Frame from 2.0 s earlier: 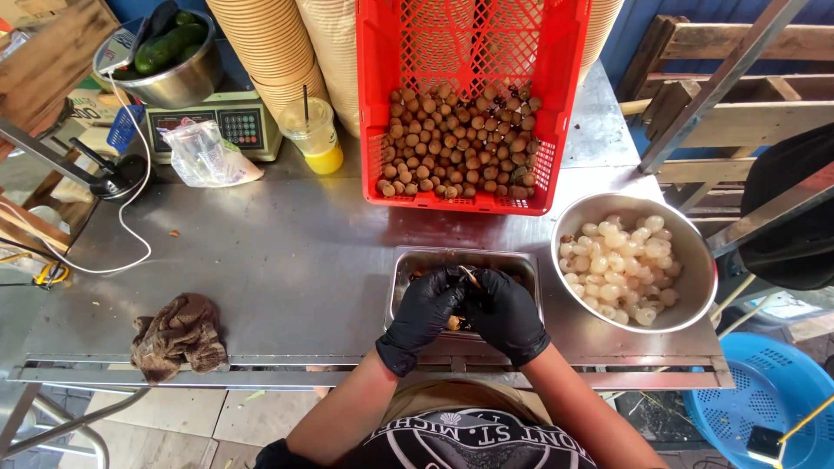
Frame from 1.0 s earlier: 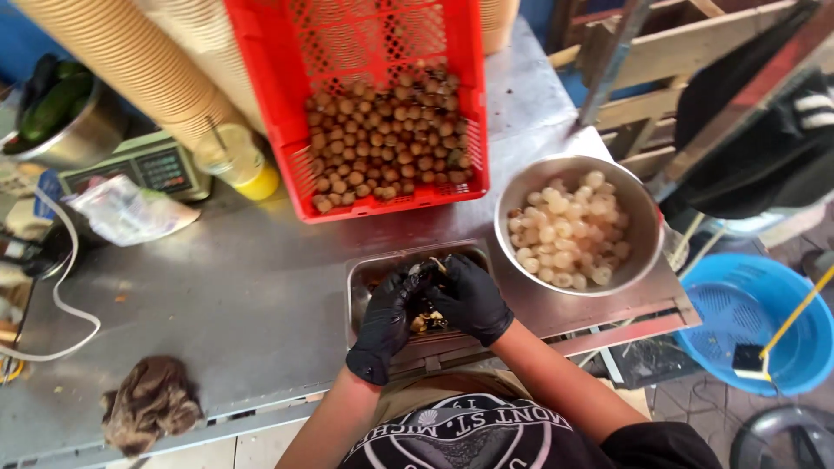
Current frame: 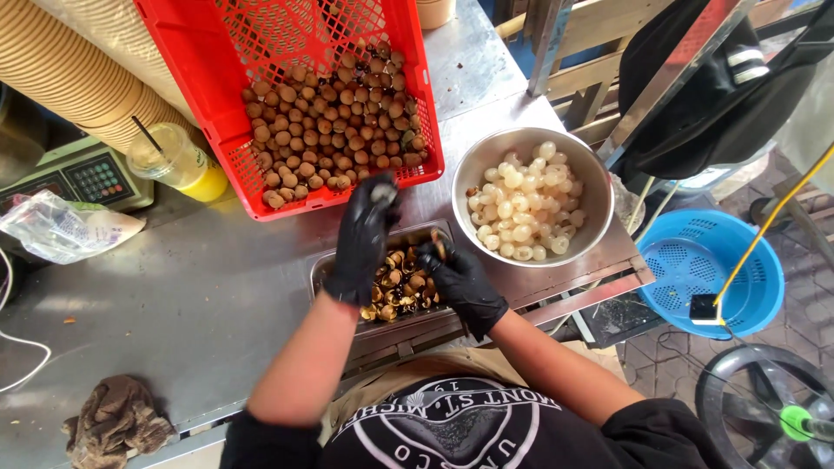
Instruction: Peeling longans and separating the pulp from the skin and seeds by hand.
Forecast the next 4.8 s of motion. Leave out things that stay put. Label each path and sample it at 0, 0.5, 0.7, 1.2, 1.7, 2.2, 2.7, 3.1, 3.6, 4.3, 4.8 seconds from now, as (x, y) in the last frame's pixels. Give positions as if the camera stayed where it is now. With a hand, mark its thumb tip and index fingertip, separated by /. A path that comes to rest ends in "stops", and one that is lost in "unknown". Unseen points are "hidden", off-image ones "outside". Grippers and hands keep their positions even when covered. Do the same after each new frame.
thin pitting tool: (439, 246) (482, 208) (473, 205) (491, 183) hidden hidden hidden hidden (375, 279) (370, 271) (367, 266)
longan: hidden hidden hidden hidden hidden hidden hidden (282, 113) (341, 253) (349, 282) (354, 283)
left hand: (387, 195)/(389, 180) (367, 230)/(369, 232) (346, 236)/(340, 239) (354, 224)/(350, 233) (347, 256)/(364, 237) (302, 95)/(287, 74) (324, 122)/(329, 125) (281, 121)/(283, 111) (328, 264)/(338, 237) (350, 283)/(354, 266) (349, 284)/(354, 271)
right hand: (428, 255)/(421, 251) (482, 210)/(474, 201) (487, 211)/(473, 208) (484, 203)/(469, 188) (420, 283)/(406, 257) (449, 287)/(440, 264) (438, 297)/(417, 271) (451, 289)/(436, 273) (392, 293)/(352, 252) (390, 303)/(347, 272) (380, 279)/(369, 256)

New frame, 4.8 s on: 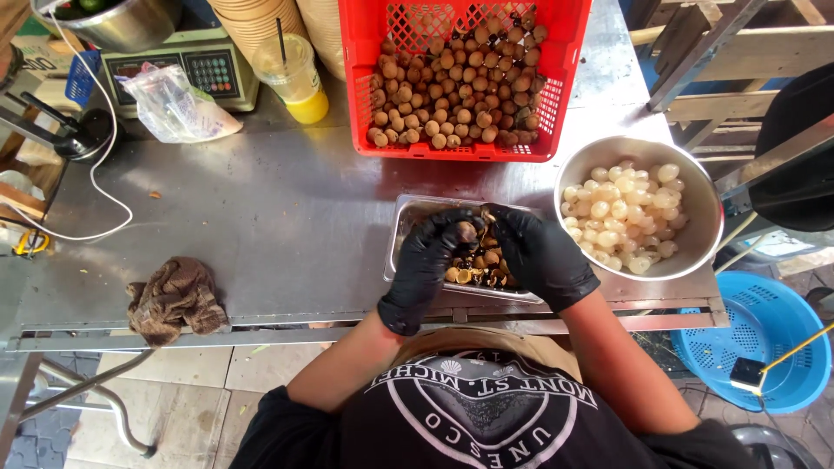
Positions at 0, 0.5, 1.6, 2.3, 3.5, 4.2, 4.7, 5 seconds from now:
thin pitting tool: (490, 219) (487, 225) (475, 226) (470, 229) (470, 227) (469, 229) (470, 227) (453, 244)
longan: (465, 232) (466, 226) (462, 220) (459, 224) (462, 222) (460, 223) (461, 220) (443, 244)
left hand: (460, 231)/(467, 220) (461, 239)/(460, 210) (456, 234)/(456, 209) (451, 224)/(467, 217) (454, 210)/(465, 218) (456, 199)/(459, 222) (450, 197)/(466, 212) (462, 218)/(447, 245)
right hand: (499, 235)/(495, 209) (483, 238)/(481, 213) (486, 245)/(482, 234) (480, 251)/(477, 228) (477, 247)/(475, 232) (476, 253)/(477, 241) (480, 245)/(478, 235) (470, 258)/(471, 255)

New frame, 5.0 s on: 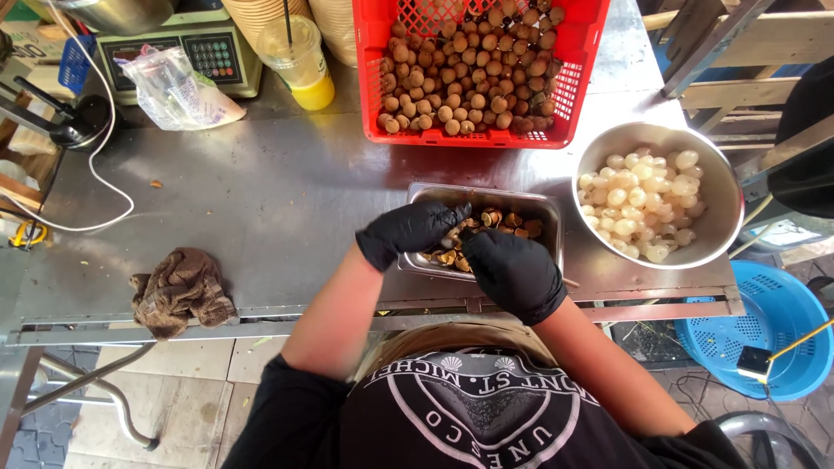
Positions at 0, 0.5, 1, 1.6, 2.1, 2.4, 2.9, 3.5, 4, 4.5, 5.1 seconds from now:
thin pitting tool: (460, 238) (475, 231) (476, 226) hidden hidden hidden hidden hidden hidden hidden hidden
longan: (450, 238) (466, 225) (464, 230) (471, 225) (472, 218) (470, 217) (468, 224) (482, 220) (457, 230) (463, 240) hidden
left hand: (468, 213)/(453, 240) (459, 211)/(463, 211) (461, 212)/(466, 228) (462, 222)/(476, 208) (473, 223)/(475, 215) (470, 226)/(473, 214) (474, 230)/(476, 223) (474, 235)/(482, 227) (464, 242)/(464, 231) (465, 253)/(462, 239) (452, 211)/(455, 200)
right hand: (476, 253)/(477, 249) (485, 244)/(484, 232) (479, 248)/(472, 239) (488, 232)/(482, 241) (485, 234)/(480, 231) (487, 235)/(484, 222) (485, 236)/(480, 227) (500, 224)/(494, 233) (495, 230)/(491, 231) (505, 220)/(489, 216) (657, 208)/(684, 174)

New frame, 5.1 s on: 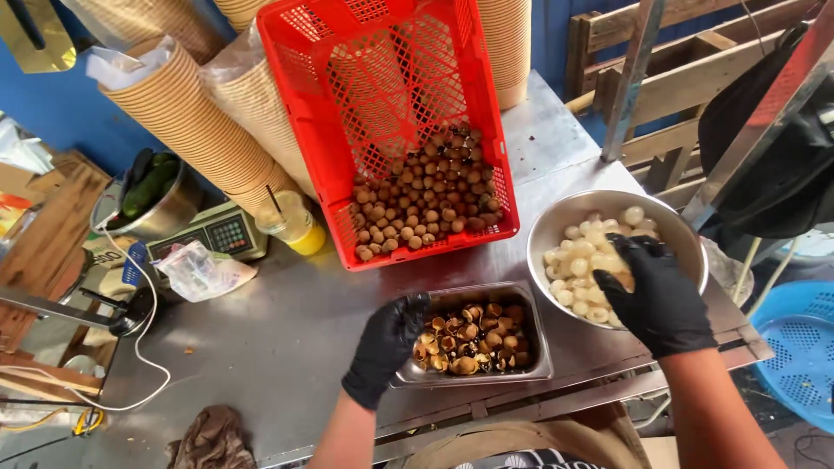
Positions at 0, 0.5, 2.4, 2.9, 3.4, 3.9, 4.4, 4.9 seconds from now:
thin pitting tool: hidden hidden (534, 336) (521, 350) (466, 342) (448, 328) (449, 349) (462, 342)
longan: hidden hidden hidden (411, 183) (436, 310) (449, 325) (436, 336) (439, 329)
left hand: (421, 312)/(425, 301) (438, 222)/(447, 208) (440, 208)/(431, 194) (416, 188)/(411, 179) (428, 323)/(433, 293) (435, 328)/(451, 320) (435, 335)/(452, 320) (441, 332)/(451, 318)
right hand: (595, 276)/(607, 243) (571, 314)/(574, 278) (539, 364)/(523, 328) (541, 359)/(527, 341) (494, 361)/(473, 338) (478, 362)/(462, 324) (462, 361)/(433, 322) (464, 339)/(442, 313)

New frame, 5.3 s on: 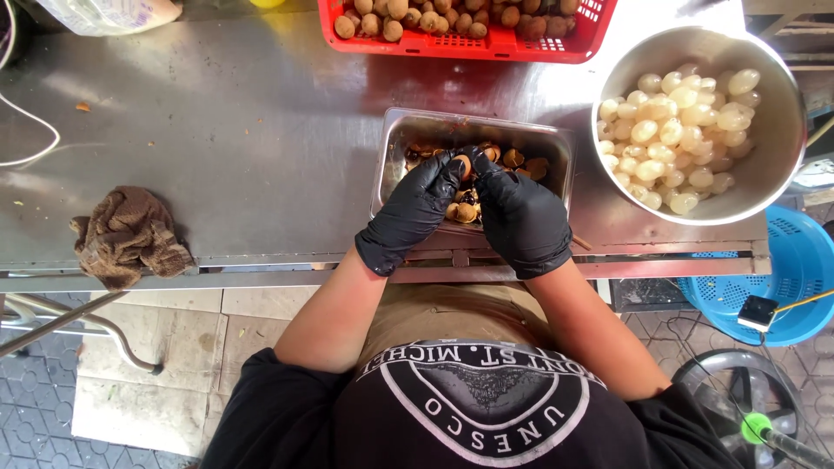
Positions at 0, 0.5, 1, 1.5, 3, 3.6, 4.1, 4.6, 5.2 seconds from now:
thin pitting tool: (493, 193) (499, 172) (483, 165) (482, 163) (484, 128) hidden hidden (478, 142) (507, 127)
longan: (463, 165) (465, 158) (468, 158) (464, 162) (474, 126) (464, 131) (453, 134) (457, 141) (470, 136)
left hand: (460, 170)/(472, 159) (463, 170)/(473, 140) (467, 176)/(473, 138) (458, 157)/(470, 154) (466, 106)/(481, 123) (462, 114)/(478, 105) (441, 129)/(455, 115) (454, 152)/(460, 137) (456, 136)/(465, 120)
right hand: (487, 184)/(473, 152) (502, 189)/(508, 163) (489, 184)/(486, 173) (485, 188)/(490, 169) (495, 137)/(488, 132) (483, 138)/(479, 128) (498, 152)/(492, 146) (473, 161)/(470, 141) (486, 148)/(484, 130)

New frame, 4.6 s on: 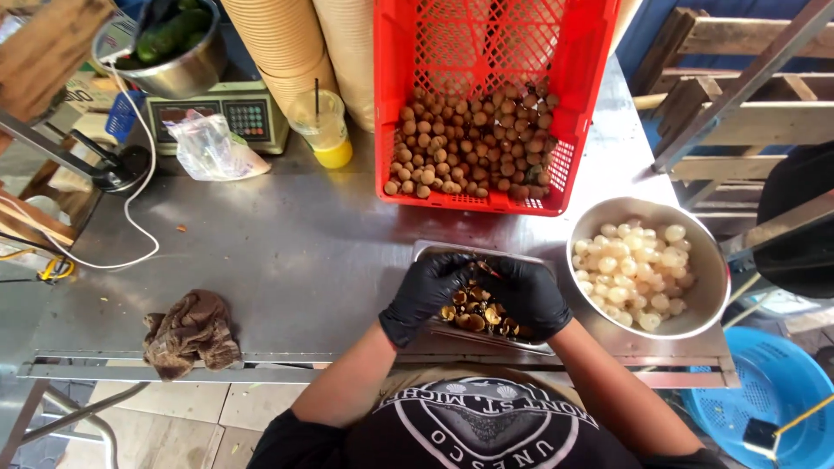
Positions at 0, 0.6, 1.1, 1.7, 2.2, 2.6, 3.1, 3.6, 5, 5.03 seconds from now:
thin pitting tool: (487, 268) (509, 258) hidden hidden hidden hidden (575, 282) hidden (495, 268) (494, 266)
longan: hidden hidden hidden (427, 175) (471, 206) (474, 233) (474, 237) (470, 255) (472, 241) (472, 237)
left hand: (469, 275)/(474, 264) (472, 263)/(478, 252) (473, 263)/(476, 250) (431, 180)/(424, 168) (458, 201)/(469, 189) (463, 232)/(479, 221) (465, 240)/(470, 234) (466, 251)/(476, 248) (471, 249)/(473, 233) (470, 246)/(472, 230)
right hand: (484, 282)/(481, 268) (494, 272)/(492, 260) (494, 278)/(493, 257) (615, 277)/(621, 249) (507, 271)/(505, 237) (499, 263)/(488, 215) (498, 265)/(479, 223) (518, 248)/(505, 220) (516, 267)/(498, 274) (520, 260)/(500, 274)

